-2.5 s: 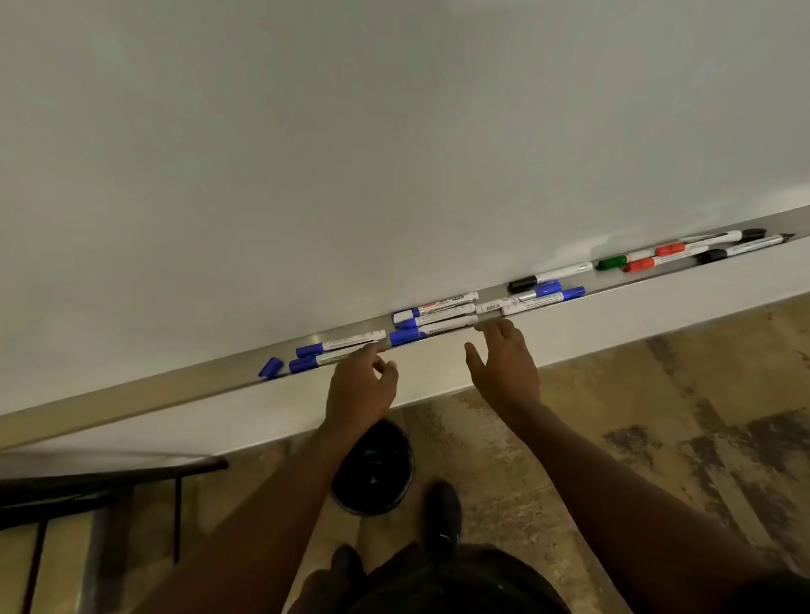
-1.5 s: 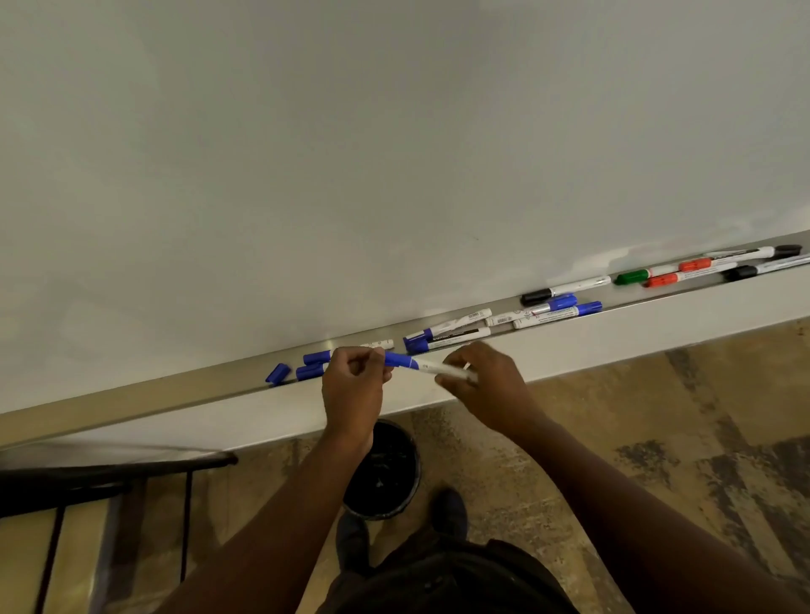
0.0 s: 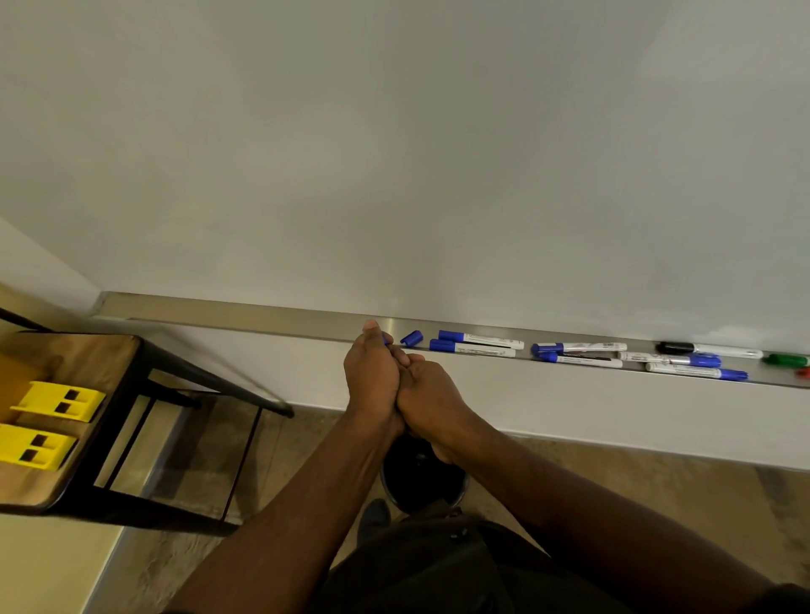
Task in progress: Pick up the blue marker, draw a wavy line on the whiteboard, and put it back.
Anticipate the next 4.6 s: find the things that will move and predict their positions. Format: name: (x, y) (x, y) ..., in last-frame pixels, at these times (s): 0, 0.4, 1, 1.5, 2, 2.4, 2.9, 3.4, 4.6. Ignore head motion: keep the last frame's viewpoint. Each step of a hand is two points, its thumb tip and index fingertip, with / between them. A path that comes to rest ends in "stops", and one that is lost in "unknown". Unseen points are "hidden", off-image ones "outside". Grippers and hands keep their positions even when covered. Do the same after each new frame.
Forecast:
blue-capped white marker: (397, 354) (396, 352) (435, 246) outside hidden hidden hidden hidden outside
left hand: (371, 325)/(397, 341) (370, 320)/(395, 335) (347, 146)/(344, 116) outside unknown
right hand: (392, 365)/(382, 375) (393, 361)/(383, 374) (430, 245)/(415, 236) outside unknown

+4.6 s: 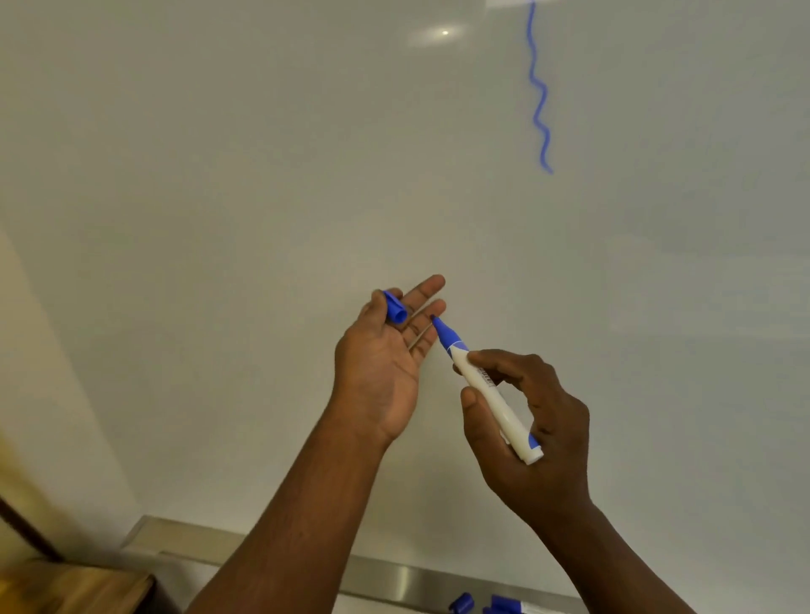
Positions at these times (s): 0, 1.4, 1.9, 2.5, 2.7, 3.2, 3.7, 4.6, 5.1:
blue-capped white marker: (487, 389) (392, 463) (339, 508) (231, 563) (210, 551) (202, 557) stops
left hand: (373, 297)/(408, 287) (341, 418)/(362, 406) (290, 475)/(310, 463) (211, 555)/(214, 545) (185, 556)/(193, 543) (168, 559)/(184, 539) (256, 602)/(266, 578) outside/(509, 602) outside/(492, 597)
right hand: (464, 397)/(469, 363) (382, 473)/(379, 436) (332, 517)/(330, 489) (240, 569)/(249, 552) (223, 557)/(227, 542) (216, 567)/(220, 545) (329, 604)/(330, 604) outside outside/(534, 598)

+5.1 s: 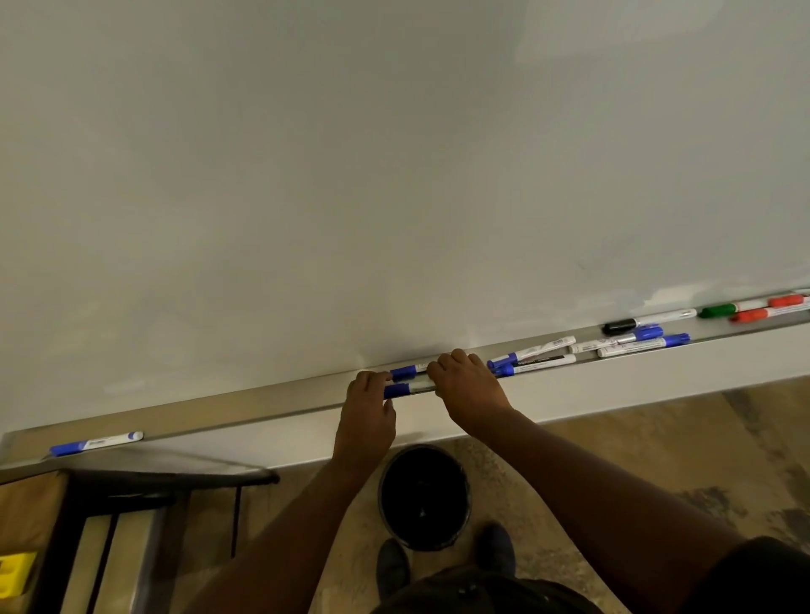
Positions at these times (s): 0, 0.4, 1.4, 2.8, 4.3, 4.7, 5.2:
blue-capped white marker: (421, 386) (428, 376) (317, 453) (282, 445) hidden hidden (121, 84)
left hand: (388, 400)/(390, 376) (341, 427)/(321, 387) (267, 429)/(294, 432) (226, 425)/(263, 425) unknown
right hand: (436, 385)/(427, 363) (444, 390)/(438, 372) (299, 476)/(306, 463) (256, 467)/(257, 489) unknown

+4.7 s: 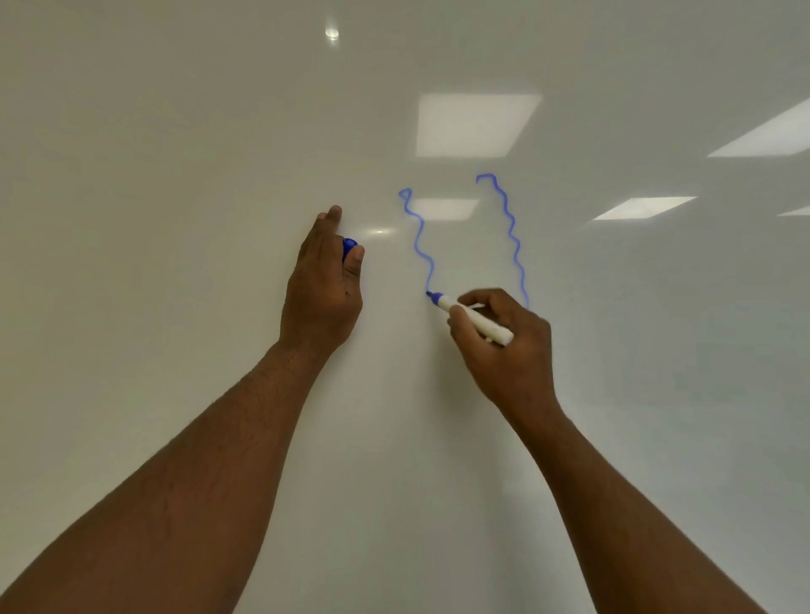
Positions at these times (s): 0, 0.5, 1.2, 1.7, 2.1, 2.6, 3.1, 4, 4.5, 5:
blue-capped white marker: (470, 318) (513, 546) outside outside outside outside outside outside outside outside
left hand: (351, 249)/(332, 211) (349, 255)/(330, 221) outside outside outside outside outside outside outside outside
right hand: (464, 313)/(468, 314) (487, 538)/(499, 526) outside outside outside outside outside outside outside outside

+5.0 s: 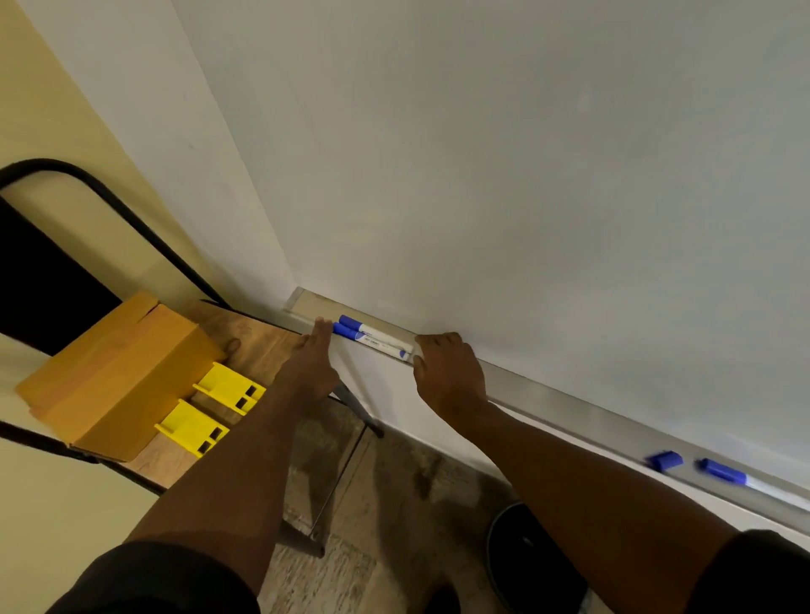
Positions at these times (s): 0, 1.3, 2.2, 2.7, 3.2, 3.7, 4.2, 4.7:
blue marker cap: (666, 461) (666, 461) (679, 463) (682, 446) (782, 425) hidden hidden hidden
left hand: (332, 374)/(326, 320) (803, 549)/(808, 528) (660, 473)/(669, 460) (673, 449)/(682, 443) (763, 421)/outside unknown
right hand: (416, 358)/(419, 342) outside outside outside outside unknown

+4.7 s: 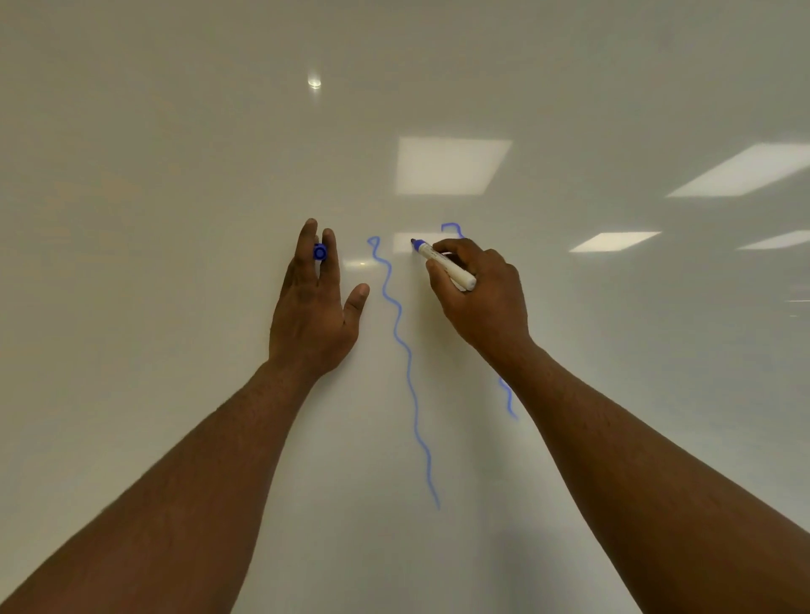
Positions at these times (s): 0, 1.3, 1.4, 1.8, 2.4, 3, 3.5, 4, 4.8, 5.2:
blue marker with black-and-white barrel: (444, 265) outside outside outside outside outside outside outside outside outside
blue marker cap: (320, 253) (312, 274) (312, 324) outside outside outside outside outside outside outside
left hand: (358, 284)/(321, 232) (349, 307)/(320, 264) (340, 346)/(321, 307) outside outside outside outside outside outside outside
right hand: (435, 260)/(435, 252) outside/(548, 612) outside outside outside outside outside outside outside outside

